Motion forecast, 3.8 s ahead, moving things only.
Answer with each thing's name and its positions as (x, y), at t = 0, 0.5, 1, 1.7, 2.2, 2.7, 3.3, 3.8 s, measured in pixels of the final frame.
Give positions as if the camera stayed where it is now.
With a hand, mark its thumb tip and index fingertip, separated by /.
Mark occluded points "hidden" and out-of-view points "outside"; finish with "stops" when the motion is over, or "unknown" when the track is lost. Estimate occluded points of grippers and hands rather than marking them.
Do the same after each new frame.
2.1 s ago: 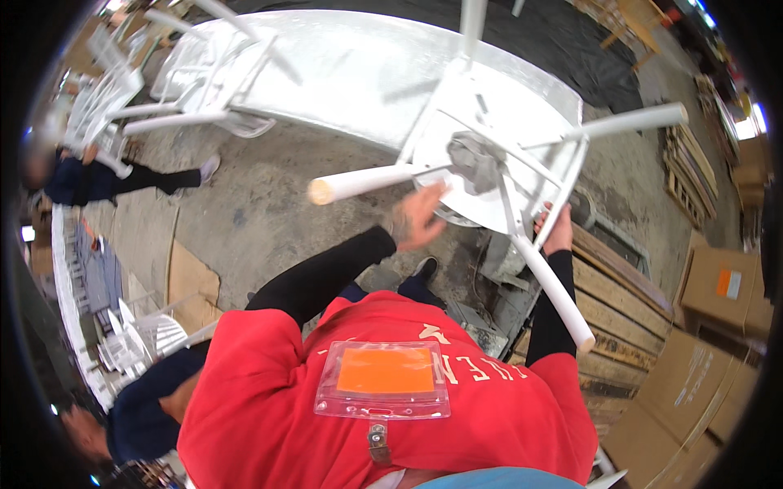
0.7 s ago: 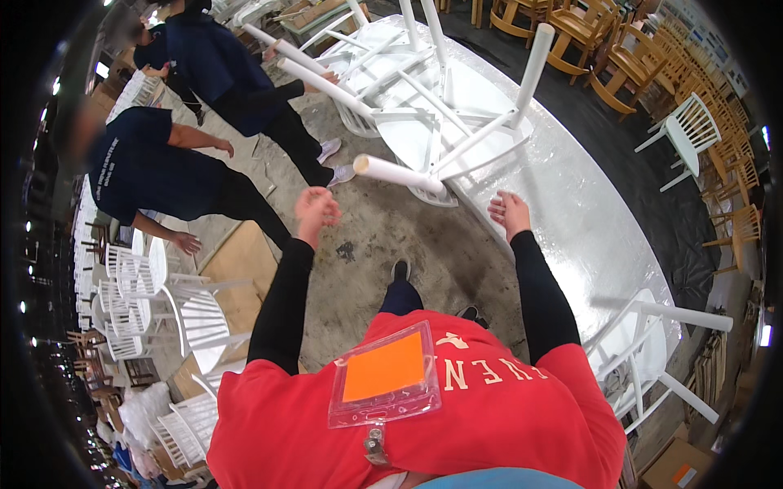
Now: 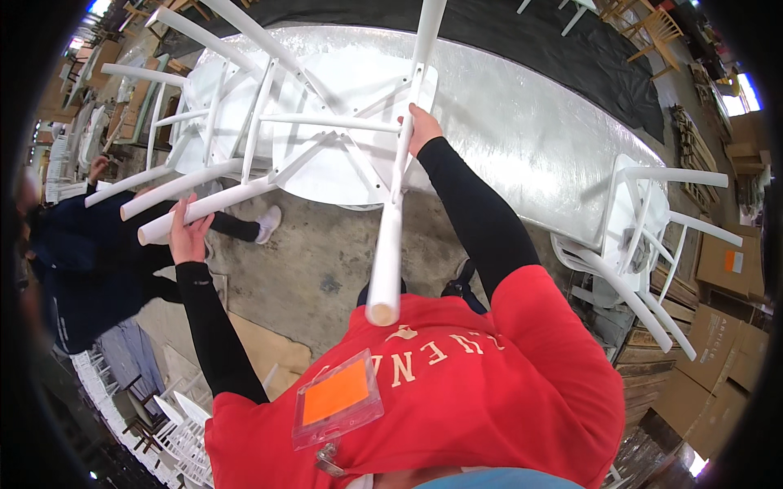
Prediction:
white wooden chair: (340, 127) (368, 139) (368, 144) (368, 138) (358, 138) (350, 145) (338, 146) (314, 149)
gray cleaning cloth: (634, 248) (634, 248) (634, 248) (634, 248) (563, 198) (573, 246) (183, 242) (222, 247)
left hand: (181, 204)/(186, 200) (200, 220)/(202, 219) (202, 214)/(208, 207) (224, 218)/(226, 205) (195, 207)/(196, 203) (180, 208)/(184, 206) (160, 213)/(161, 182) (158, 215)/(160, 172)
right hand: (410, 102)/(404, 106) (452, 101)/(446, 109) (469, 135)/(454, 131) (511, 307)/(505, 308) (521, 208)/(550, 190) (561, 259)/(557, 250) (177, 275)/(158, 229) (193, 242)/(186, 210)

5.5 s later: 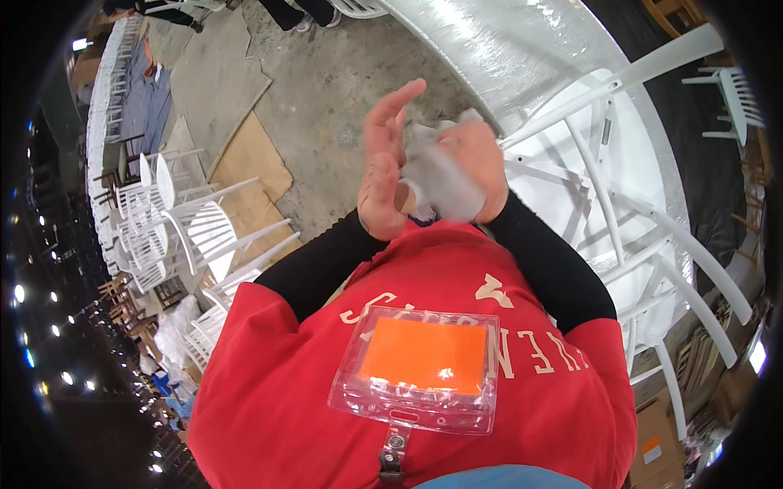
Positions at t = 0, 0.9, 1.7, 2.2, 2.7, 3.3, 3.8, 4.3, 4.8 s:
white wooden chair: (585, 183) (539, 233) (542, 240) (622, 237) (641, 212) (640, 200) (624, 188) (625, 205) (625, 203)
gray cleaning cloth: (440, 177) (563, 181) (536, 163) (482, 147) (503, 141) (654, 103) (619, 105) (668, 258) (711, 247)
left hand: (391, 166)/(408, 95) (430, 199)/(438, 155) (424, 181)/(440, 155) (447, 153)/(459, 87) (465, 163)/(463, 107) (463, 169)/(483, 147) (438, 180)/(452, 161) (442, 165)/(450, 160) (442, 160)/(444, 158)
right hand: (427, 184)/(417, 154) (572, 170)/(565, 167) (555, 140)/(544, 138) (480, 163)/(476, 133) (498, 151)/(500, 130) (640, 82)/(663, 88) (606, 105)/(614, 102) (693, 283)/(686, 261) (712, 248)/(719, 263)

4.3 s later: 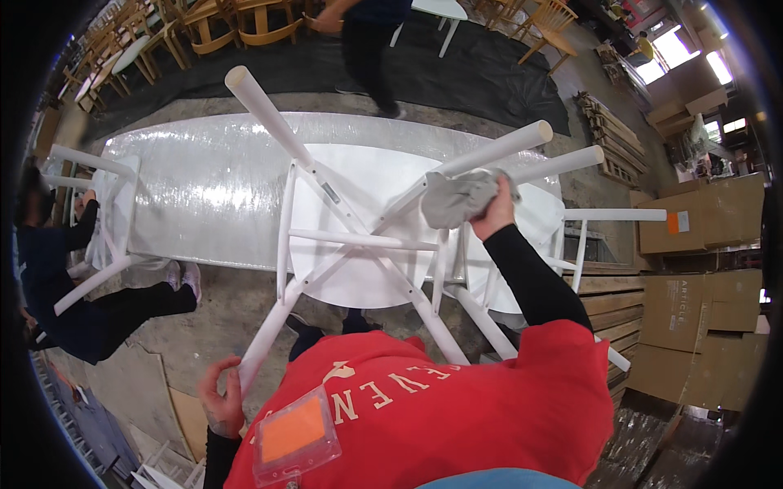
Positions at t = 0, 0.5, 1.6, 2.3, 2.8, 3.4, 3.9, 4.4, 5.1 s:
white wooden chair: (365, 238) (363, 237) (351, 234) (338, 243) (327, 245) (275, 272) (280, 267) (296, 261) (309, 243)
gray cleaning cloth: (458, 198) (469, 141) (451, 257) (449, 284) (281, 239) (284, 192) (290, 171) (292, 168) (345, 216)
left hand: (232, 375)/(235, 365) (224, 375)/(230, 369) (242, 382)/(250, 373) (248, 382)/(258, 374) (246, 384)/(253, 372) (252, 381)/(251, 363) (249, 384)/(251, 365) (247, 379)/(246, 361) (241, 386)/(242, 366)
right hand: (501, 174)/(476, 173) (472, 140)/(496, 131) (440, 268)/(443, 261) (449, 289)/(454, 272) (294, 232)/(300, 223) (294, 196)/(286, 184) (280, 209)/(293, 198) (282, 206)/(290, 190) (355, 223)/(347, 226)

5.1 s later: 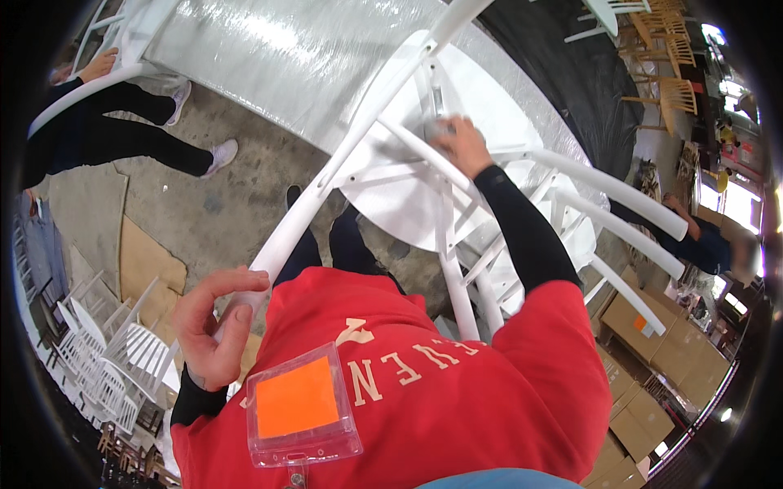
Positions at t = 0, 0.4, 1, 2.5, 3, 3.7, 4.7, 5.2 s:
white wooden chair: (443, 165) (449, 164) (454, 168) (424, 240) (456, 236) (465, 232) (464, 231) (463, 212)
gray cleaning cloth: (436, 132) (433, 89) (457, 137) (425, 163) (440, 203) (404, 216) (303, 248) (438, 180)
left hand: (241, 313)/(252, 284) (238, 310)/(247, 280) (236, 303)/(245, 276) (258, 317)/(279, 312) (254, 319)/(268, 304) (244, 308)/(254, 298) (252, 309)/(269, 303) (251, 318)/(265, 312)
right hand: (442, 146)/(431, 143) (450, 100)/(436, 92) (464, 162)/(460, 146) (408, 162)/(423, 167) (432, 221)/(456, 207) (407, 221)/(433, 212) (309, 248)/(311, 231) (450, 183)/(472, 180)

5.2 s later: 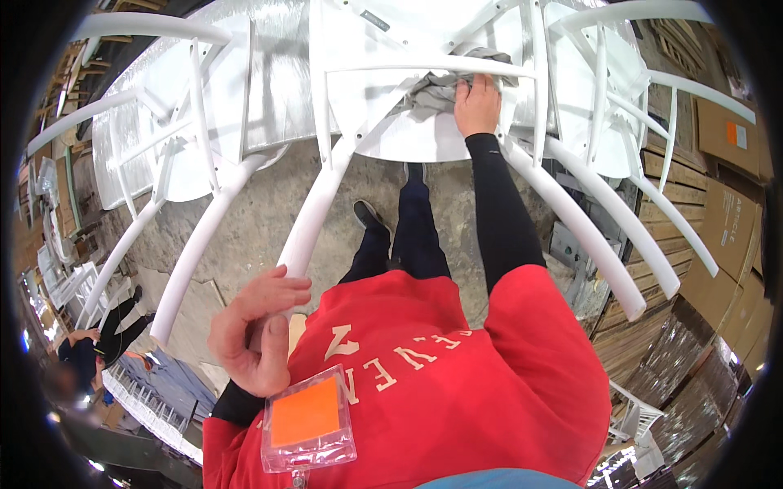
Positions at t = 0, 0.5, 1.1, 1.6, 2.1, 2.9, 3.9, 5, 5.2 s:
white wooden chair: (431, 71) (429, 89) (422, 84) (431, 69) (432, 67) (426, 70) (415, 83) (435, 73) (435, 73)
gray cleaning cloth: (447, 88) (475, 73) (496, 56) (471, 3) outside (418, 23) (382, 82) (247, 239) hidden
left hand: (277, 312)/(290, 299) (272, 316)/(279, 299) (280, 324)/(289, 304) (295, 309)/(298, 289) (268, 314)/(270, 285) (267, 306)/(264, 274) (274, 289)/(266, 267) (131, 323)/(108, 268) (146, 328)/(116, 265)
right hand: (458, 82)/(476, 66) (473, 71)/(493, 56) (480, 76)/(508, 71) (465, 16)/(483, 7) outside (416, 32)/(416, 15) (400, 57)/(391, 75) (226, 230)/(211, 208) (211, 247)/(194, 231)

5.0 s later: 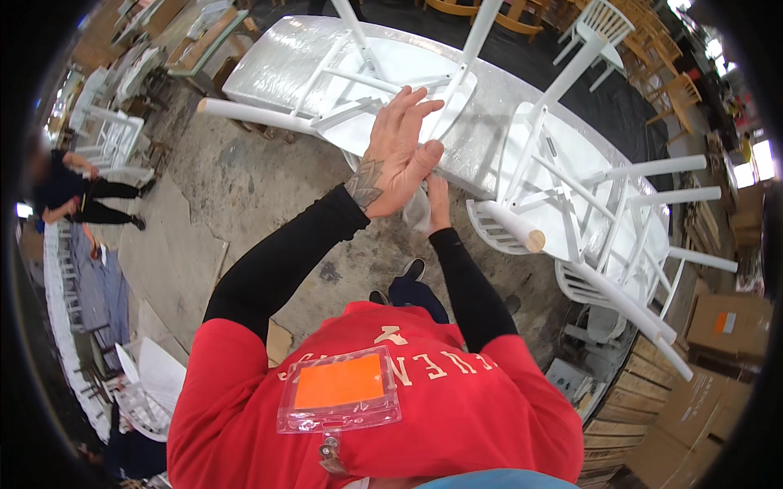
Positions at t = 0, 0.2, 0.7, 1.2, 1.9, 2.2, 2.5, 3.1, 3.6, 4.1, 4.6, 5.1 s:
gray cleaning cloth: (417, 210) hidden hidden hidden (420, 174) (509, 90) (496, 9) (478, 42) (472, 76) (472, 80) outside (353, 28)
left hand: (437, 142)/(435, 103) (437, 160)/(436, 111) (452, 181)/(446, 124) (461, 221)/(475, 160) (301, 106)/(304, 67) (239, 110)/(234, 98) (241, 113)/(230, 117) (235, 122)/(232, 123) (234, 121)/(232, 118) (237, 112)/(235, 109) (244, 114)/(240, 108) (243, 113)/(240, 106)
right hand: (406, 192)/(411, 168) (397, 189)/(403, 167) (395, 186)/(398, 161) (402, 176)/(413, 161) (430, 193)/(433, 172) (518, 84)/(540, 78) (501, 8)/outside (481, 42)/(492, 37) (472, 67)/(482, 64) (472, 73)/(484, 71) outside (347, 24)/(353, 13)

